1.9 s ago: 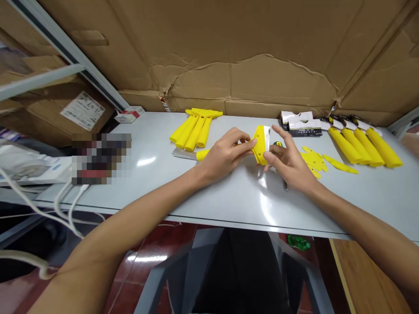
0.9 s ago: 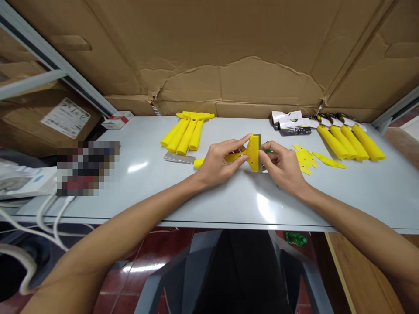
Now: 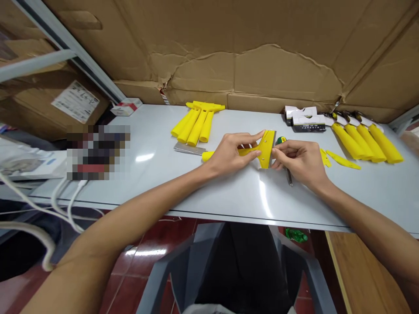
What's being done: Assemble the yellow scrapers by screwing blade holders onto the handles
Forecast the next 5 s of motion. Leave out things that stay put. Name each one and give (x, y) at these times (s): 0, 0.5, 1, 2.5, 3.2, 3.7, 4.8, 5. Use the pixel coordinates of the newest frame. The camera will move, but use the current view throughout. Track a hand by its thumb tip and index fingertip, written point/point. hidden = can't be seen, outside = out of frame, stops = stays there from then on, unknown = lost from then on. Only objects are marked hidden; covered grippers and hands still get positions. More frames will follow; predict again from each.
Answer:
yellow scraper handle: (251, 151) (253, 151) (250, 151) (250, 155) (257, 161) (258, 163) (257, 159) (253, 160)
metal scraper blade: (273, 148) (272, 148) (269, 148) (268, 153) (281, 163) (281, 164) (279, 158) (275, 155)
left hand: (262, 153)/(269, 134) (266, 149)/(265, 134) (265, 147)/(261, 145) (258, 155)/(259, 148) (268, 166)/(267, 156) (268, 167)/(267, 158) (268, 162)/(265, 156) (269, 162)/(266, 156)
right hand: (270, 150)/(270, 155) (272, 151)/(269, 157) (267, 150)/(266, 154) (302, 162)/(299, 165) (272, 161)/(272, 157) (270, 156)/(271, 158) (269, 158)/(278, 161) (267, 160)/(272, 161)

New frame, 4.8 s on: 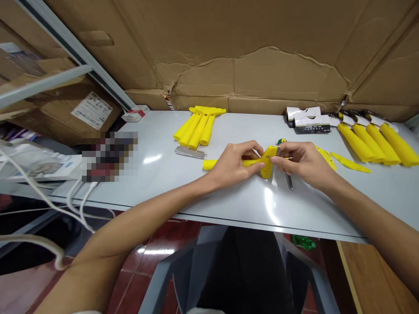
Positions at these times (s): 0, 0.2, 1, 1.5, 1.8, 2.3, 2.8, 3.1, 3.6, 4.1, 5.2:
yellow scraper handle: (253, 162) (249, 163) (246, 156) (243, 156) (244, 155) (243, 156) (245, 160) (246, 165) stops
metal scraper blade: (275, 160) (272, 158) (264, 154) (262, 154) (261, 153) (262, 153) (263, 157) (265, 163) (267, 170) stops
small metal screw: hidden hidden hidden hidden hidden (296, 152) (283, 157) (273, 157) (264, 153) hidden hidden
left hand: (264, 165)/(261, 159) (265, 165)/(262, 159) (258, 152)/(258, 150) (256, 153)/(257, 147) (255, 153)/(256, 140) (254, 153)/(253, 146) (257, 157)/(257, 150) (261, 163)/(261, 158) (261, 162)/(264, 158) (259, 167)/(263, 159) (260, 169)/(260, 160)
right hand: (265, 161)/(275, 163) (262, 163)/(269, 163) (294, 167)/(294, 168) (294, 168)/(294, 166) (295, 167)/(295, 170) (295, 155)/(298, 154) (284, 160)/(286, 157) (277, 158)/(275, 159) (267, 154)/(266, 155) (264, 157)/(260, 159) (263, 158)/(261, 156)

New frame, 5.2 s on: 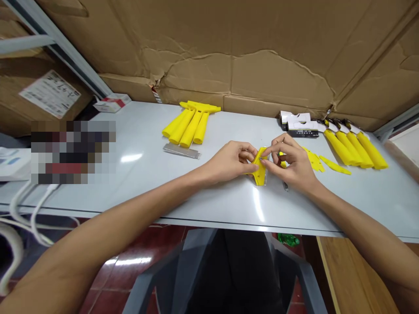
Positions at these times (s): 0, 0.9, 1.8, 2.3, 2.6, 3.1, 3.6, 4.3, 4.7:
metal scraper blade: (266, 173) (267, 173) (273, 159) (274, 156) (274, 156) (273, 158) (271, 159) (273, 153) (273, 154)
left hand: (260, 170)/(261, 162) (260, 170)/(261, 161) (265, 165)/(265, 157) (264, 164)/(262, 159) (269, 163)/(263, 159) (264, 160)/(262, 160) (262, 160)/(259, 161) (262, 158)/(253, 165) (262, 159)/(251, 164)
right hand: (264, 160)/(262, 158) (265, 160)/(260, 161) (264, 161)/(271, 149) (262, 159)/(265, 148) (262, 159)/(266, 149) (261, 160)/(267, 157) (260, 162)/(268, 162) stops

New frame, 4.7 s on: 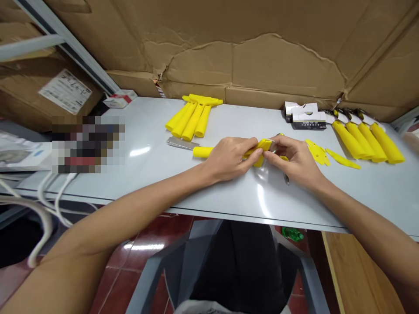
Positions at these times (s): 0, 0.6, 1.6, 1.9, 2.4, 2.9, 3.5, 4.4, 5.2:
metal scraper blade: (272, 147) (272, 148) hidden hidden hidden (266, 159) (267, 162) stops
green and yellow screwdriver: (283, 156) (283, 156) (283, 156) (283, 156) (283, 156) (283, 156) (297, 125) (296, 129) (290, 130)
left hand: (260, 152)/(250, 157) (262, 153)/(254, 154) (263, 168)/(252, 168) (260, 165)/(250, 165) (257, 157)/(251, 159) (261, 162)/(256, 159) (260, 164)/(256, 162) stops
right hand: (262, 156)/(263, 154) (262, 157)/(261, 151) (263, 168)/(264, 172) (263, 163)/(262, 169) (263, 158)/(261, 163) (284, 134)/(286, 129) (289, 127)/(315, 102) (287, 133)/(315, 107) (283, 134)/(308, 111)

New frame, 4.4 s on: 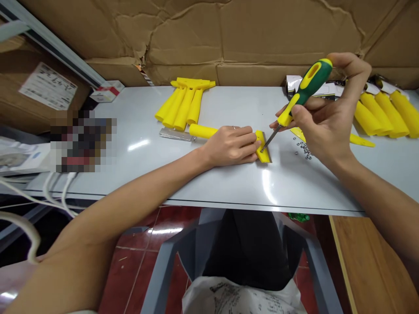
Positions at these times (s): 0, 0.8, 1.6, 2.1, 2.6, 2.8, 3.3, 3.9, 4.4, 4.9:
green and yellow screwdriver: (299, 100) (293, 104) (303, 100) (302, 101) (297, 101) (292, 99) (293, 105) (292, 104) (293, 102) (287, 100)
right hand: (288, 109)/(324, 69) (284, 110)/(315, 78) (294, 104)/(326, 76) (291, 102)/(323, 77) (281, 124)/(322, 69) (288, 120)/(320, 58) (318, 110)/(318, 47) (294, 121)/(319, 56) (295, 138)/(330, 63) (300, 122)/(337, 54)

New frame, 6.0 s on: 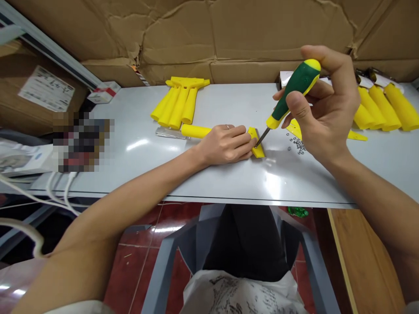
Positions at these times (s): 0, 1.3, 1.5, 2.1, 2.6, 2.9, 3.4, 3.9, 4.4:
yellow scraper handle: (234, 139) (244, 137) (244, 138) (245, 138) (243, 137) (241, 133) (241, 127) (239, 125) (237, 122)
metal scraper blade: (261, 144) (269, 139) (269, 139) (269, 139) (272, 141) (274, 146) (277, 151) (274, 145) (276, 108)
green and yellow screwdriver: (288, 99) (297, 91) (301, 103) (287, 137) (286, 141) stops
left hand: (254, 147)/(251, 145) (251, 146)/(257, 134) (250, 144)/(256, 133) (254, 143)/(261, 135) (249, 141)/(256, 128) (247, 138)/(257, 121) (248, 134)/(255, 95) (245, 127)/(254, 95) (246, 129)/(250, 92)
right hand: (284, 101)/(299, 55) (301, 80)/(317, 40) (290, 80)/(297, 68) (275, 122)/(272, 114) (269, 155)/(264, 128) (274, 162)/(266, 135) (276, 166)/(271, 136) (273, 153)/(270, 133) (273, 128)/(282, 92)

